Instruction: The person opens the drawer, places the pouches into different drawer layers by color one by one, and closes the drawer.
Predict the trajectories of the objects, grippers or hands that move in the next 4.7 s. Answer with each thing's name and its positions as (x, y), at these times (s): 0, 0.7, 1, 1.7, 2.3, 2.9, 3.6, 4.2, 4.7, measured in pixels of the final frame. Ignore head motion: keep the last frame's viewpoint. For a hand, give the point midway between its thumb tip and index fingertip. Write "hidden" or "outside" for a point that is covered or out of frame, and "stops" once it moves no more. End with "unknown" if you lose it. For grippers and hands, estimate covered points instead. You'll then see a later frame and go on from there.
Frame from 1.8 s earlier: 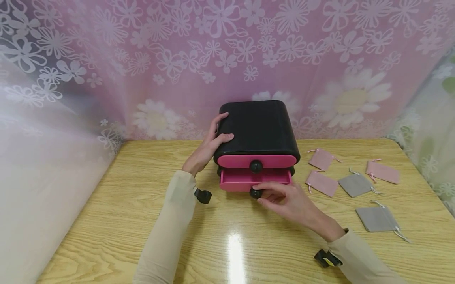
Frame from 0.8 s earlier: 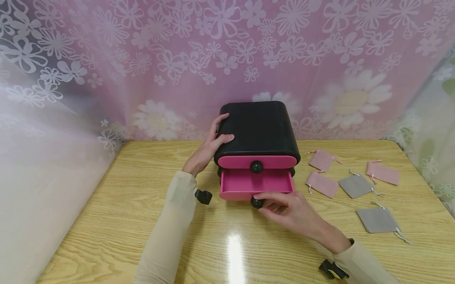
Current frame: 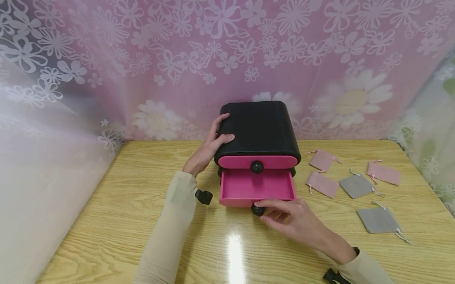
right hand: (264, 214) (264, 221) (267, 221) (289, 222) (309, 214) (345, 202) (369, 206) (376, 213) (377, 217)

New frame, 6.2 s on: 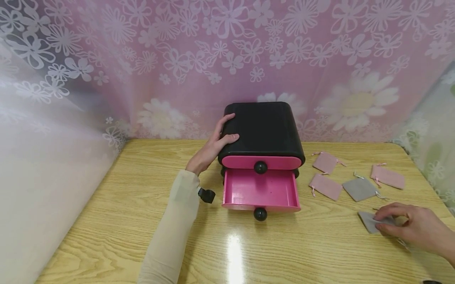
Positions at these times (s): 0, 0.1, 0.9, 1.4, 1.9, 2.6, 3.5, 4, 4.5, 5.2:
gray drawstring pouch: (377, 222) (376, 222) (364, 212) (358, 207) (349, 201) (337, 193) (312, 186) (296, 187) (279, 188) (264, 188)
right hand: (380, 224) (381, 224) (373, 214) (367, 207) (359, 202) (346, 197) (323, 192) (308, 192) (291, 193) (274, 191)

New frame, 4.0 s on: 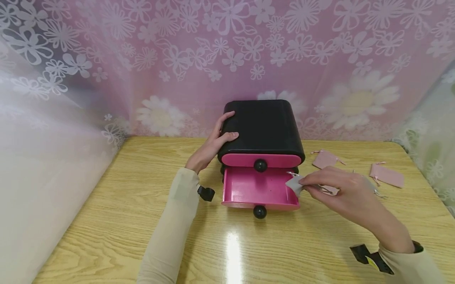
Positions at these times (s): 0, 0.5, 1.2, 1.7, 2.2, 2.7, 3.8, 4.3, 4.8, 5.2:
gray drawstring pouch: (296, 185) (279, 186) (264, 186) (261, 187) (256, 189) stops
right hand: (308, 190) (291, 191) (274, 190) (273, 192) (272, 192) (279, 190) (330, 182) (346, 180) (358, 179) (362, 179)

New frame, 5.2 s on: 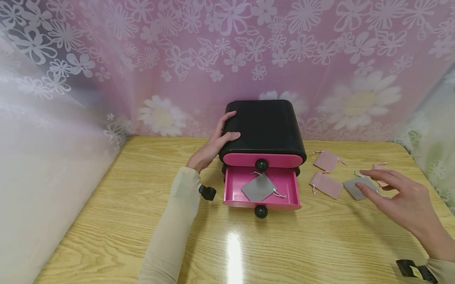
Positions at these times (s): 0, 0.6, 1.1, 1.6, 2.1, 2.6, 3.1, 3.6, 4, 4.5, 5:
right hand: (364, 180) (367, 182) (364, 185) (364, 187) (362, 189) (361, 189) (361, 190) (364, 191) (365, 190) stops

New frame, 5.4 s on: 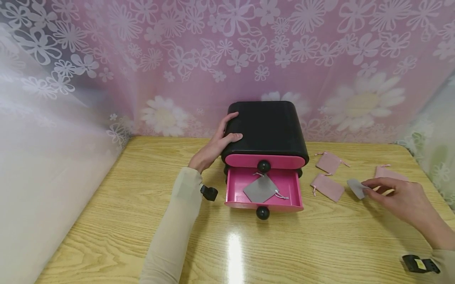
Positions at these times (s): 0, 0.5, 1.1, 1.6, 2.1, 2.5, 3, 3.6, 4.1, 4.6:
gray drawstring pouch: (358, 188) (353, 186) (343, 186) (334, 186) (327, 185) (321, 185) (314, 185) (303, 186) (294, 187) (285, 185)
right hand: (368, 188) (363, 188) (355, 188) (347, 189) (338, 187) (335, 189) (327, 188) (316, 188) (307, 189) (297, 187)

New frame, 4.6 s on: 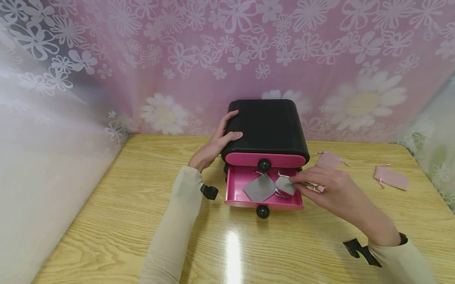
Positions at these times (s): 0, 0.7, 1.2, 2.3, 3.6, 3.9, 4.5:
gray drawstring pouch: (286, 185) (271, 184) (265, 185) stops
right hand: (298, 186) (284, 186) (276, 187) (279, 191) (280, 217) (277, 220) (272, 219)

